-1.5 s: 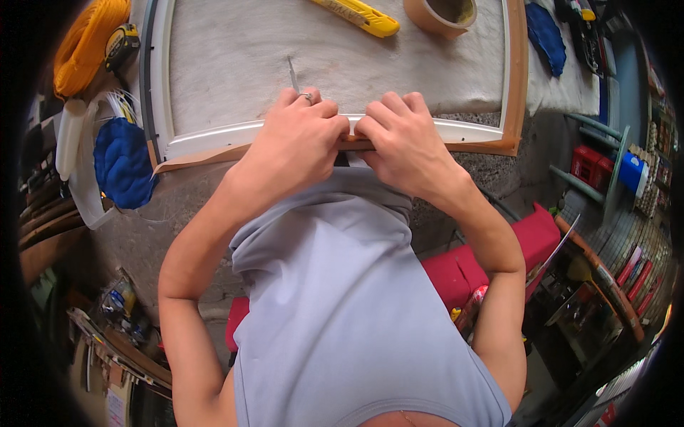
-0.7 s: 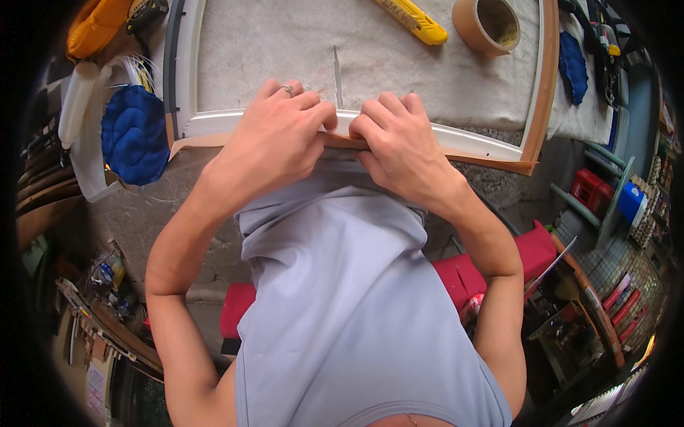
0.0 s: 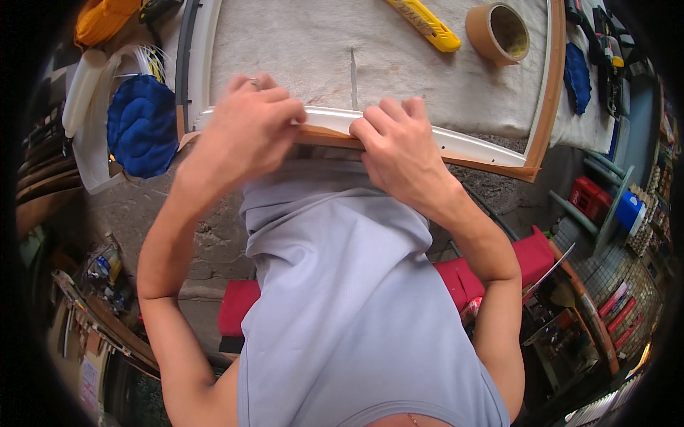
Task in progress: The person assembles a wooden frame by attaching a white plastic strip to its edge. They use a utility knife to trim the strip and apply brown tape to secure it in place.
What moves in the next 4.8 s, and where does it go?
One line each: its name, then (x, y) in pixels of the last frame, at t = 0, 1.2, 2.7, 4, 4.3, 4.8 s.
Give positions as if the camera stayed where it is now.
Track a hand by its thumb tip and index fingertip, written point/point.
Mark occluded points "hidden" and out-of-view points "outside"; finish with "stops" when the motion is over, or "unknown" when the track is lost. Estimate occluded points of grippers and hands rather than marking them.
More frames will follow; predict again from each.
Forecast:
white rectangular frame with brown taped edges: (369, 75) (354, 60) (366, 63) (412, 73) (416, 77) (417, 80)
left hand: (293, 134)/(299, 124) (218, 128)/(222, 125) (221, 153)/(217, 116) (493, 166)/(495, 154) stops
right hand: (366, 144)/(361, 133) (284, 136)/(276, 122) (316, 140)/(311, 109) (524, 176)/(521, 165) stops

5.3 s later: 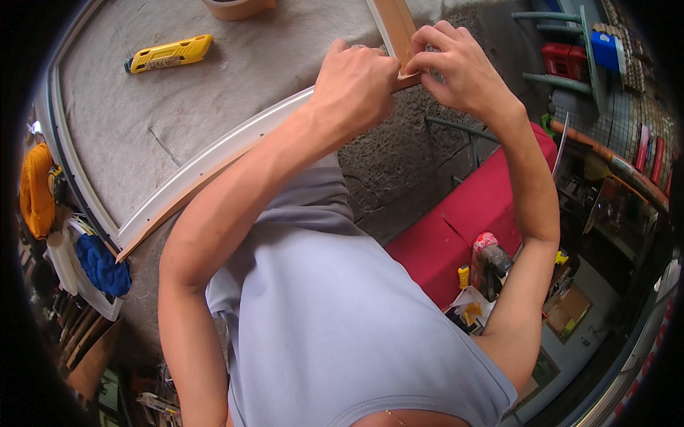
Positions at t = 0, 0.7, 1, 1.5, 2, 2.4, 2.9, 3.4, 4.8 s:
white rectangular frame with brown taped edges: (227, 92) (227, 91) (225, 91) (217, 94) (214, 92) (219, 66) (224, 60) (211, 72) (187, 106)
left hand: (381, 97)/(382, 81) (378, 95)/(378, 86) (378, 93)/(377, 81) (365, 102)/(355, 87) (313, 101)/(308, 85) (388, 75)/(378, 59) (403, 73)/(395, 48) (264, 136)/(255, 104) (124, 245)/(104, 203)
right hand: (423, 73)/(418, 72) (420, 88)/(418, 74) (416, 87)/(420, 71) (414, 90)/(422, 63) (406, 94)/(415, 58) (400, 95)/(408, 57) (405, 81)/(407, 56) (414, 79)/(416, 59) (442, 77)/(444, 58)

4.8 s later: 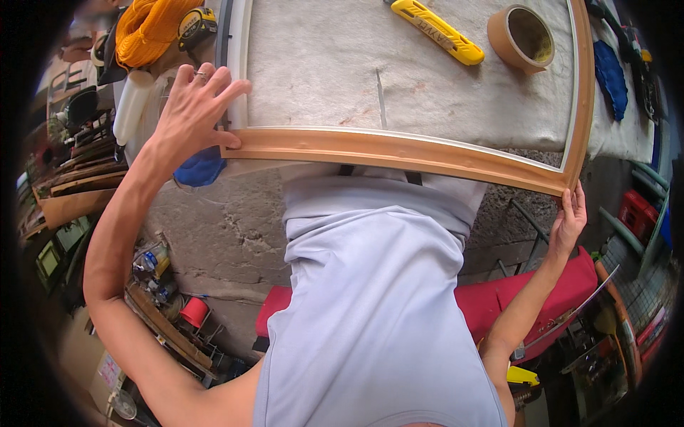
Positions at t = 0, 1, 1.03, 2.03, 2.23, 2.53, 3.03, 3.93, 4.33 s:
white rectangular frame with brown taped edges: (404, 77) (419, 87) (420, 86) (439, 86) (438, 80) (443, 81) (440, 80) (429, 86) (411, 76)
left hand: (230, 140)/(246, 86) (313, 149)/(297, 105) (322, 149)/(306, 103) (539, 181)/(523, 146) (552, 182)/(537, 148) (560, 175)/(542, 145) (559, 172)/(545, 147) (438, 158)/(441, 122) (296, 139)/(298, 89)
right hand: (567, 193)/(574, 178) (563, 179)/(568, 170) (563, 179)/(568, 170) (565, 178)/(565, 168) (563, 178)/(564, 167) (567, 177)/(565, 166) (566, 176)/(564, 166) (561, 181)/(568, 155) (566, 184)/(576, 155)

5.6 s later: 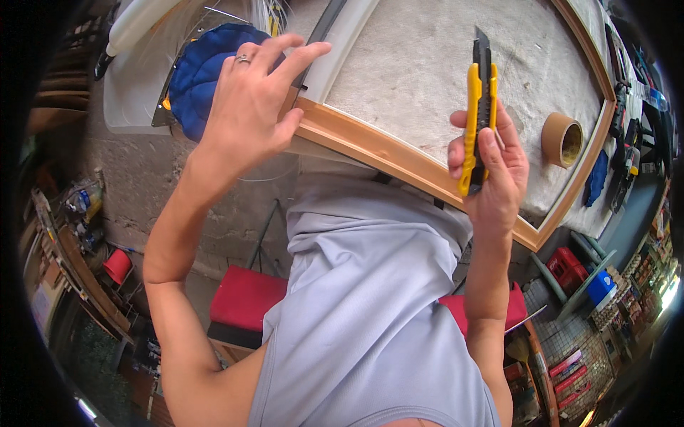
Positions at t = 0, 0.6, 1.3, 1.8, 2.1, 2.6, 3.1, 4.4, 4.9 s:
white rectangular frame with brown taped edges: (460, 94) (447, 91) (445, 91) (448, 95) (452, 100) (453, 103) (452, 104) (460, 117) (457, 121)
yellow utility knife: (479, 120) (374, 153) (296, 184) (280, 182) (281, 183) (286, 195) (285, 188) (417, 185) (412, 184)
left hand: (297, 102)/(322, 49) (304, 158)/(299, 105) (291, 96)/(302, 73) (292, 96)/(298, 80) (292, 96)/(299, 80) (304, 104)/(295, 83) (306, 103)/(295, 79) (292, 99)/(285, 74) (293, 118)/(301, 109)
right hand: (492, 135)/(485, 92) (396, 149)/(367, 129) (295, 175)/(294, 150) (285, 158)/(278, 146) (284, 159)/(276, 144) (287, 183)/(284, 150) (284, 171)/(285, 140) (425, 189)/(423, 147) (422, 193)/(422, 147)

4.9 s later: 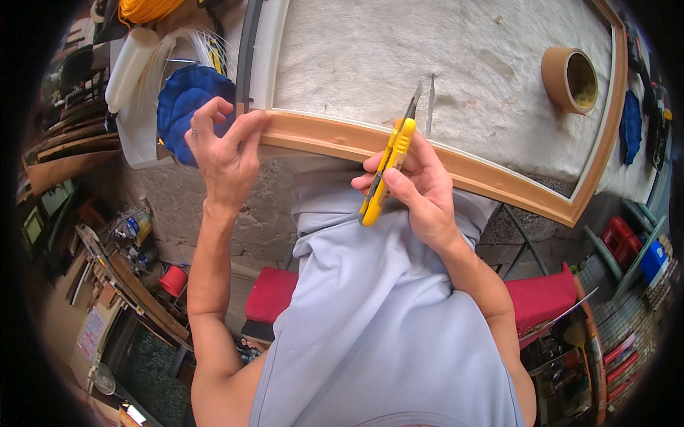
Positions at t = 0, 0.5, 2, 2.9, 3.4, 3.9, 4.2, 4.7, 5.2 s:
white rectangular frame with brown taped edges: (433, 85) (441, 89) (488, 114) (476, 106) (467, 101) (454, 88) (449, 80) (454, 52) (471, 33)
yellow utility knife: (389, 165) (431, 181) (563, 234) (572, 235) (577, 220) (576, 222) (579, 221) (558, 94) (475, 42)
left hand: (259, 127)/(262, 117) (345, 148)/(347, 135) (538, 211)/(559, 197) (537, 206)/(561, 193) (502, 202)/(524, 180) (325, 156)/(315, 121) (286, 147)/(264, 113) (260, 118)/(262, 112) (254, 117)/(245, 32)
right hand: (389, 174)/(394, 123) (434, 197)/(428, 132) (561, 233)/(566, 228) (571, 214)/(579, 218) (569, 197)/(580, 207) (570, 199)/(579, 205) (572, 199)/(580, 204) (560, 121)/(570, 76) (485, 81)/(505, 47)

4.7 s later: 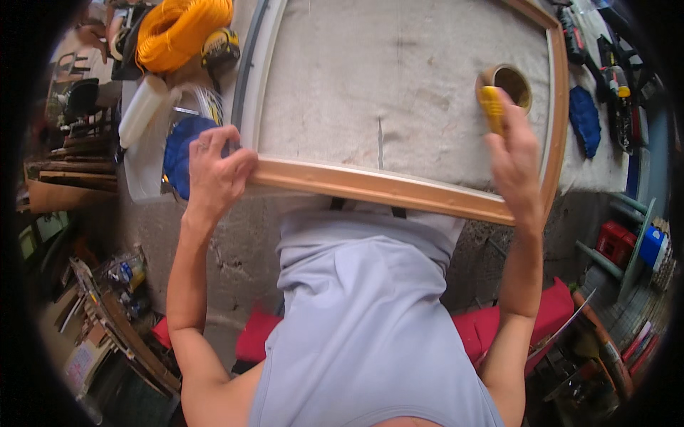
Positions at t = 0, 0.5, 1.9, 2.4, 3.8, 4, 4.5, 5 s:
white rectangular frame with brown taped edges: (401, 96) (417, 78) outside (452, 16) (416, 46) (411, 49) stops
yellow utility knife: (493, 109) (413, 85) stops
left hand: (248, 163)/(250, 158) (244, 164)/(237, 92) (315, 98)/(349, 113) (431, 166)/(405, 144) (262, 55)/(252, 63) (256, 53)/(247, 60) (278, 9)/(268, 13) (278, 8)/(269, 10)
right hand: (497, 131)/(497, 88) (423, 114)/(435, 81) unknown

